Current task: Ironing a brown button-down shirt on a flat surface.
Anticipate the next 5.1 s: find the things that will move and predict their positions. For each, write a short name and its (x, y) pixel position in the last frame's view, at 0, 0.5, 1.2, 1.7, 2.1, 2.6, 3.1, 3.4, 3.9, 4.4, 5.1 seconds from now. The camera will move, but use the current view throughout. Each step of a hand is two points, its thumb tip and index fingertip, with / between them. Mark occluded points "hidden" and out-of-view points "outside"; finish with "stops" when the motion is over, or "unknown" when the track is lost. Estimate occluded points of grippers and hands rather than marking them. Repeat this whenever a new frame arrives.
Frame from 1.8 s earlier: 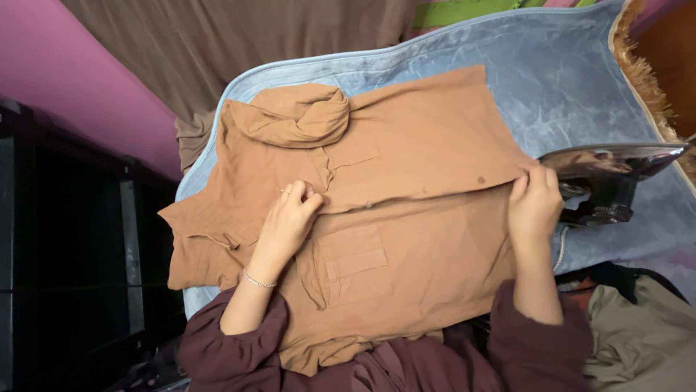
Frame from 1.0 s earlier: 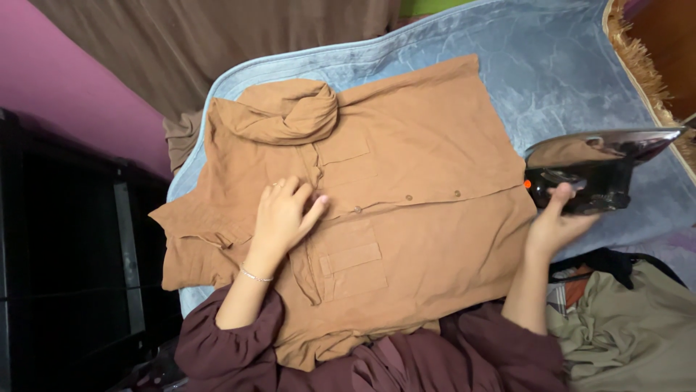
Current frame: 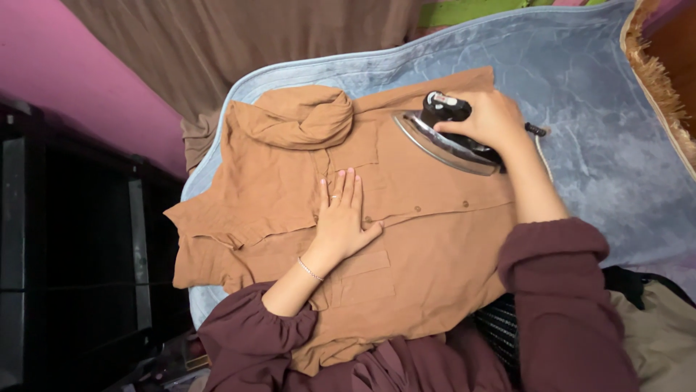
black and chrome iron: (457, 137) (458, 141) (466, 125) (481, 160) (496, 135) (441, 129) (448, 167) (471, 125) (438, 163) (429, 171) (425, 159)
left hand: (380, 225)/(354, 177) (374, 213)/(368, 210) (375, 216)/(371, 206) (376, 220)/(374, 182) (374, 221)/(372, 185) (375, 222)/(357, 183) (377, 221)/(348, 181) (376, 221)/(348, 182) (376, 222)/(347, 182) (374, 221)/(345, 182) (356, 175)/(348, 153)
right hand: (436, 128)/(446, 96) (436, 137)/(452, 106) (448, 103)/(476, 81) (463, 164)/(476, 132) (484, 118)/(504, 90) (421, 118)/(438, 90) (433, 174)/(434, 139) (458, 103)/(482, 80) (422, 165)/(430, 130) (423, 175)/(417, 142) (414, 161)/(412, 129)

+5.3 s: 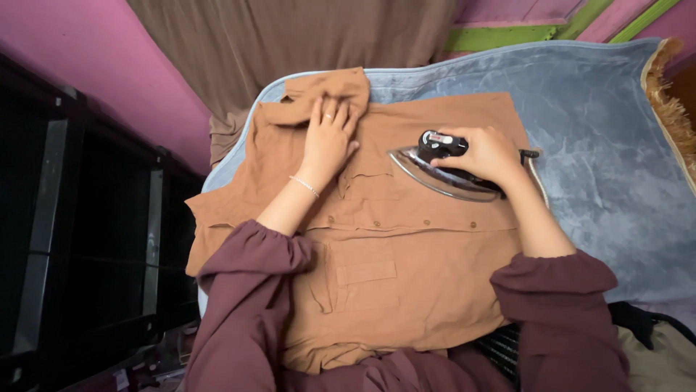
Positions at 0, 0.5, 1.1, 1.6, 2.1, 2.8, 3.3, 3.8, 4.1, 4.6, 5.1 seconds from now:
black and chrome iron: (446, 167) (437, 146) (448, 184) (470, 153) (406, 154) (429, 168) (417, 167) (402, 178) (393, 173) (370, 166) (354, 166)
left hand: (358, 144)/(355, 107) (360, 157)/(353, 115) (370, 187)/(352, 151) (338, 191)/(324, 169) (335, 192)/(322, 171) (360, 201)/(355, 179) (352, 202)/(339, 178) (337, 190)/(319, 184) (338, 189)/(319, 188) (316, 202)/(309, 205) (317, 207)/(303, 205)
right hand: (435, 169)/(440, 136) (421, 145)/(430, 112) (445, 192)/(434, 159) (459, 142)/(474, 115) (390, 144)/(396, 114) (415, 157)/(431, 129) (400, 165)/(409, 133) (391, 184)/(392, 150) (381, 175)/(385, 140) (355, 166)/(358, 132) (342, 168)/(344, 133)

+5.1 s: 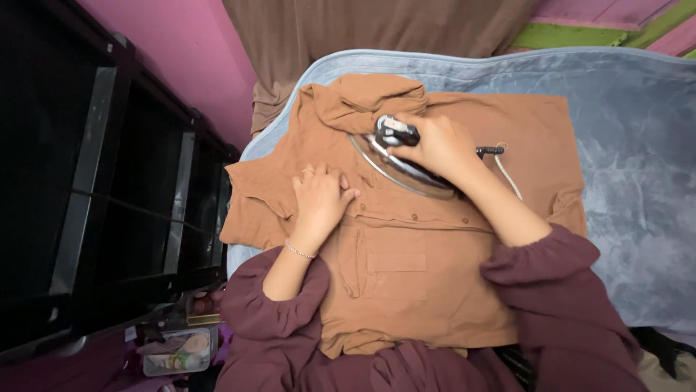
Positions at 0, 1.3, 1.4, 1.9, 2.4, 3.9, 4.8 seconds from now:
black and chrome iron: (402, 157) (381, 148) (378, 134) (382, 171) (380, 177) (368, 170) (355, 172)
left hand: (356, 193)/(342, 188) (265, 153)/(253, 153) (267, 153)/(254, 152) (275, 188)/(225, 180) (293, 200)/(272, 167) (257, 173)/(248, 160) (244, 160)/(231, 157)
right hand: (390, 157)/(397, 122) (369, 149)/(374, 115) (365, 126)/(380, 98) (368, 178)/(365, 143) (373, 187)/(367, 154) (354, 178)/(350, 141) (339, 181)/(324, 145)

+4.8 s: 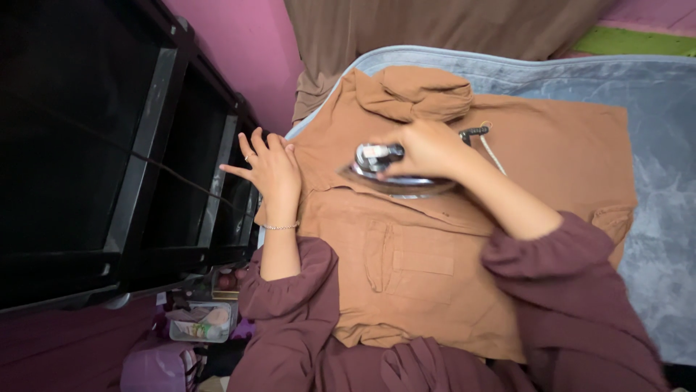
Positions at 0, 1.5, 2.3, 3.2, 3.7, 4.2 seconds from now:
black and chrome iron: (400, 169) (518, 183) (446, 172) (456, 199) (579, 200) (578, 170)
brown button-down shirt: (438, 218) (441, 223) (441, 223) (444, 226) (450, 231) (450, 231)
left hand: (291, 147)/(280, 143) (433, 210)/(425, 190) (337, 195)/(335, 183) (328, 196)/(330, 200) (350, 194)/(349, 184) (431, 225)/(433, 190)
right hand: (383, 176)/(372, 139) (508, 175)/(527, 141) (429, 167)/(434, 130) (443, 203)/(436, 168) (565, 193)/(586, 160) (564, 150)/(596, 120)

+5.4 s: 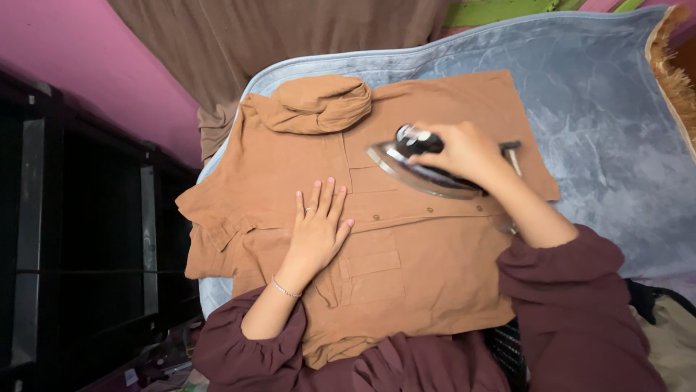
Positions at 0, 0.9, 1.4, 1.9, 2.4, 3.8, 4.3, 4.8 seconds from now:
black and chrome iron: (426, 162) (522, 164) (580, 186) (645, 161) (622, 184) (622, 184) (622, 184) (623, 178)
left hand: (351, 223)/(342, 188) (352, 222)/(342, 187) (346, 226)/(340, 191) (322, 260)/(317, 246) (302, 239)/(299, 228) (302, 226)/(294, 223) (298, 214)/(294, 206) (346, 253)/(333, 222)
right hand: (411, 162)/(415, 127) (509, 156)/(527, 123) (571, 166)/(596, 144) (659, 168)/outside (605, 212)/(683, 237) (512, 189)/(518, 189) (518, 183)/(521, 180) (619, 191)/(684, 194)

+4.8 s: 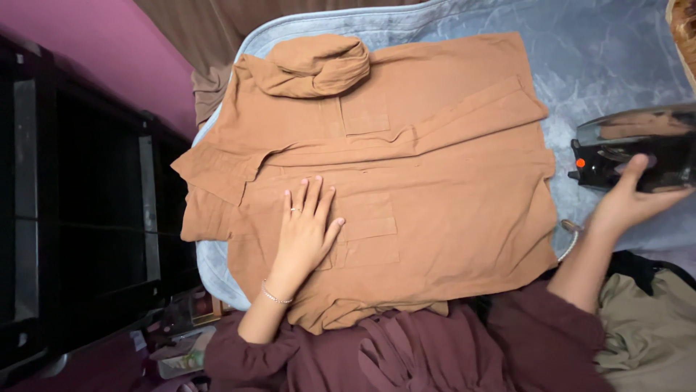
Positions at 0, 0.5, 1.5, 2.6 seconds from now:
black and chrome iron: (638, 148) (444, 190) (391, 181) (449, 203)
left hand: (342, 222)/(330, 189) (340, 222)/(306, 180) stops
right hand: (632, 163)/outside (437, 193)/(451, 154) (381, 183)/(389, 153) (445, 216)/(447, 181)

